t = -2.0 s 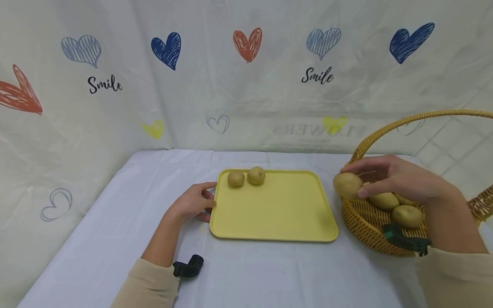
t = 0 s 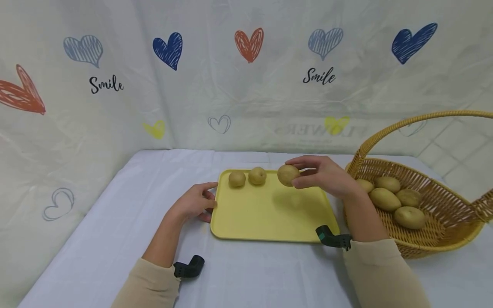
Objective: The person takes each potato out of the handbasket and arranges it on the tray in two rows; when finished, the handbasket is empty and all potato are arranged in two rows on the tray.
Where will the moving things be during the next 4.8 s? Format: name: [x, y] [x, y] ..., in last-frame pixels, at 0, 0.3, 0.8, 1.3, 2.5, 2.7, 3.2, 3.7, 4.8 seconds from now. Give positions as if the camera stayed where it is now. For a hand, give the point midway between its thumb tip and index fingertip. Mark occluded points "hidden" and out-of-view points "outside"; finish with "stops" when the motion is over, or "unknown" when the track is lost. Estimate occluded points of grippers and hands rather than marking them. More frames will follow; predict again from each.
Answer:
right hand: [296, 175] [291, 175] [287, 177] [288, 178] [296, 160] [300, 157] [319, 151] [342, 157] [383, 161]

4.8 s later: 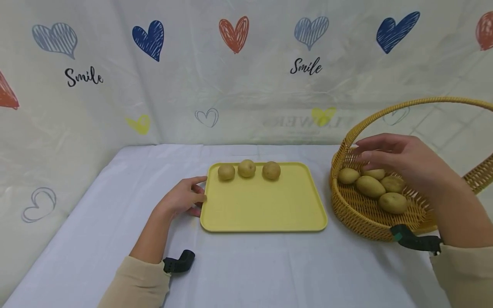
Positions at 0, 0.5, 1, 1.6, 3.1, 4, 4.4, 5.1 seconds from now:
small oval potato: [348, 176] [348, 176] [348, 176] [348, 176] [348, 173] [353, 164] [357, 160] [361, 158]
right hand: [368, 150] [376, 151] [376, 157] [355, 167] [354, 171] [361, 163] [366, 157] [371, 157]

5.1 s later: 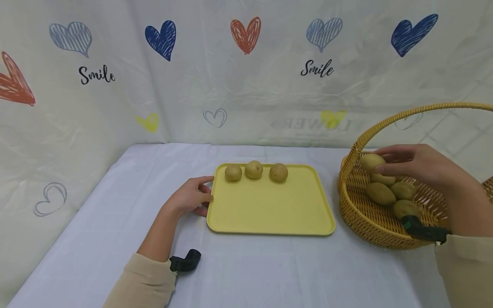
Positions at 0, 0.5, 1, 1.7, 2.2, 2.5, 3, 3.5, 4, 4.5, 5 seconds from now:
small oval potato: [373, 163] [374, 164] [375, 165] [373, 167] [365, 167] [356, 168] [340, 171] [321, 175] [306, 167] [296, 163] [297, 170]
right hand: [382, 162] [384, 163] [386, 163] [384, 165] [377, 165] [368, 166] [351, 171] [330, 174] [314, 167] [304, 162] [307, 167]

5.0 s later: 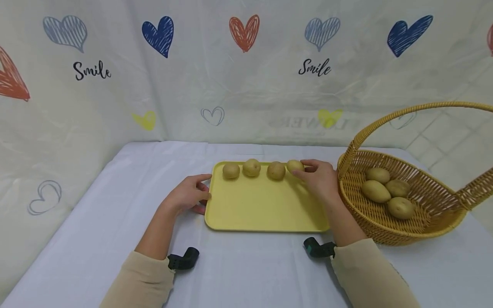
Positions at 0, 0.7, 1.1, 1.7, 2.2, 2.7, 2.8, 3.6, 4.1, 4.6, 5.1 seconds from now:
right hand: [304, 166] [303, 170] [306, 168] [305, 167] [307, 158] [307, 150] [310, 149] [338, 148] [356, 153] [371, 155] [382, 160]

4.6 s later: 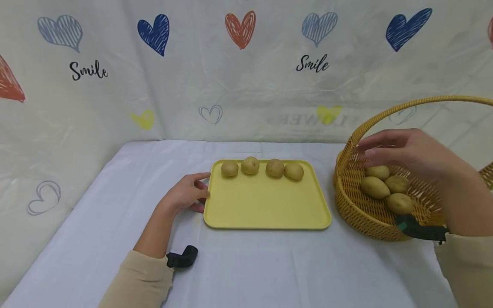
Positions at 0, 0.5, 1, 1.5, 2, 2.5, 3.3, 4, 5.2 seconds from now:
large oval potato: [375, 187] [375, 187] [375, 187] [374, 187] [373, 187] [370, 180] [369, 171] [363, 172] [330, 170]
right hand: [369, 151] [381, 157] [386, 170] [380, 182] [378, 184] [374, 177] [378, 168] [373, 168] [340, 167]

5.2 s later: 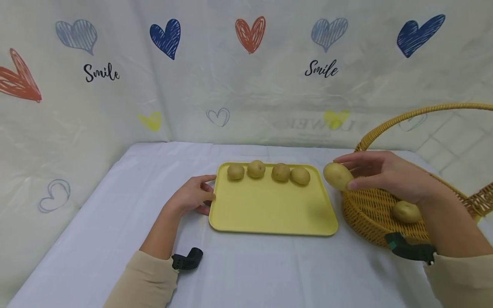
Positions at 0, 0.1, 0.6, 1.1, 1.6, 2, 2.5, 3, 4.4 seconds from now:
large oval potato: [339, 176] [335, 176] [319, 174] [301, 174] [282, 181] [266, 185] [250, 190] [243, 194] [234, 208]
right hand: [348, 173] [344, 173] [329, 172] [309, 172] [290, 179] [274, 184] [257, 190] [250, 194] [239, 206]

